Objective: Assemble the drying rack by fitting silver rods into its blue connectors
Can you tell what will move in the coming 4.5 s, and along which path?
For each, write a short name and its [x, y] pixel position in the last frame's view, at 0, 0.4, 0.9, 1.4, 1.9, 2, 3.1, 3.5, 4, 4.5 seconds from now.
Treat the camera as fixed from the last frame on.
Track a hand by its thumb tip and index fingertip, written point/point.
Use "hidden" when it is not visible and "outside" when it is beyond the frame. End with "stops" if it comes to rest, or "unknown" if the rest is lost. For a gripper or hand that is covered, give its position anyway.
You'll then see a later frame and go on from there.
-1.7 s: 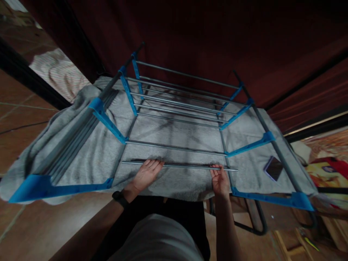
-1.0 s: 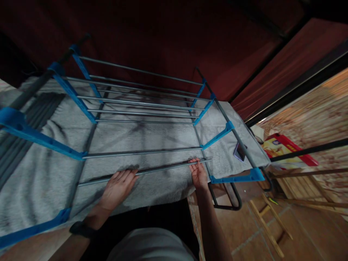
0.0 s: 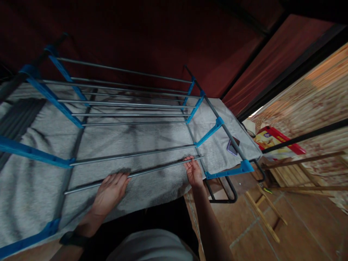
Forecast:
right hand: [192, 159]/[192, 158] [193, 158]/[192, 158] [193, 159]/[192, 158] [192, 160]/[191, 159] [192, 159]/[191, 159] [192, 159]/[192, 159] [192, 159]/[191, 157] [191, 159]/[191, 158] [188, 173]/[187, 171] [147, 201]/[144, 193]

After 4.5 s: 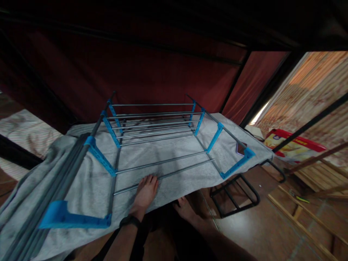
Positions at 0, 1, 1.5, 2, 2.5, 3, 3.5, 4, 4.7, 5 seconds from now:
silver metal rod: [169, 175] [169, 173] [169, 173] [169, 174] [167, 172] [171, 164] [166, 165] [164, 164] [170, 159] [172, 160]
left hand: [156, 182]/[157, 180] [156, 181]/[157, 179] [156, 181]/[157, 178] [153, 181]/[154, 179] [149, 182]/[149, 180] [155, 171]/[158, 167] [159, 170]/[163, 166] [157, 167]/[160, 166] [158, 168]/[157, 166] [157, 169]/[157, 167]
right hand: [173, 206]/[169, 199] [192, 191]/[189, 189] unknown

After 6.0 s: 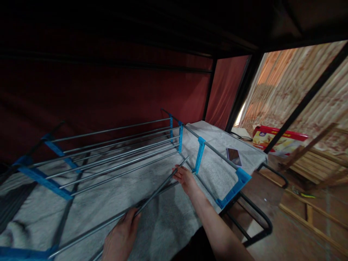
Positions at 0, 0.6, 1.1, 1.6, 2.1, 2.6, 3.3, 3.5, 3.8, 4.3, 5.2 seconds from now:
silver metal rod: [151, 199] [150, 201] [145, 197] [147, 193] [147, 183] [170, 156] [143, 182] [134, 190] [130, 202] [136, 206] [138, 206]
left hand: [134, 216]/[137, 213] [134, 219]/[135, 218] [134, 213]/[132, 211] [140, 213]/[143, 202] [138, 212]/[142, 203] [130, 205]/[126, 194] [108, 230]/[111, 221] [100, 237]/[103, 228] [87, 245]/[92, 237] [89, 250]/[94, 247] [105, 234]/[115, 224]
right hand: [176, 166]/[176, 166] [181, 161]/[183, 163] [172, 174]/[171, 164] [161, 180]/[154, 178] [165, 166]/[162, 163] [152, 169]/[153, 169] [155, 168]/[158, 168] [155, 168]/[157, 166] [163, 167]/[165, 165] [175, 163]/[178, 162] [184, 166]/[183, 164]

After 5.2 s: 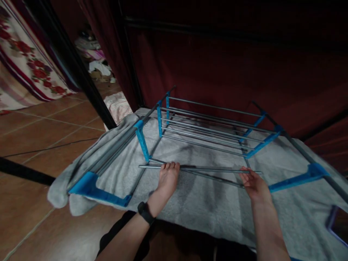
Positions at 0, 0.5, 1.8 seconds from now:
left hand: [173, 170]/[177, 169] [176, 170]/[183, 169] [185, 177]/[183, 174]
right hand: [247, 172]/[248, 169] [240, 170]/[244, 172] [251, 177]/[253, 182]

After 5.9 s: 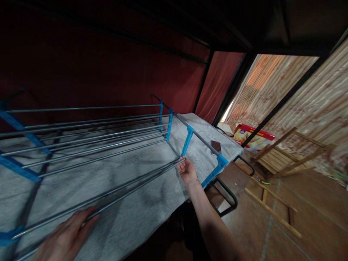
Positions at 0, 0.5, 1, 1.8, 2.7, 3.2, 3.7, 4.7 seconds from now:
silver metal rod: [122, 196] [124, 197] [122, 199] [138, 193] [133, 200] [141, 191] [134, 194] [121, 199]

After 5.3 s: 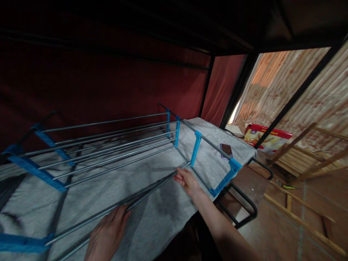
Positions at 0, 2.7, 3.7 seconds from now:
right hand: [175, 168]/[180, 171] [164, 183]/[162, 184] [183, 164]/[181, 162]

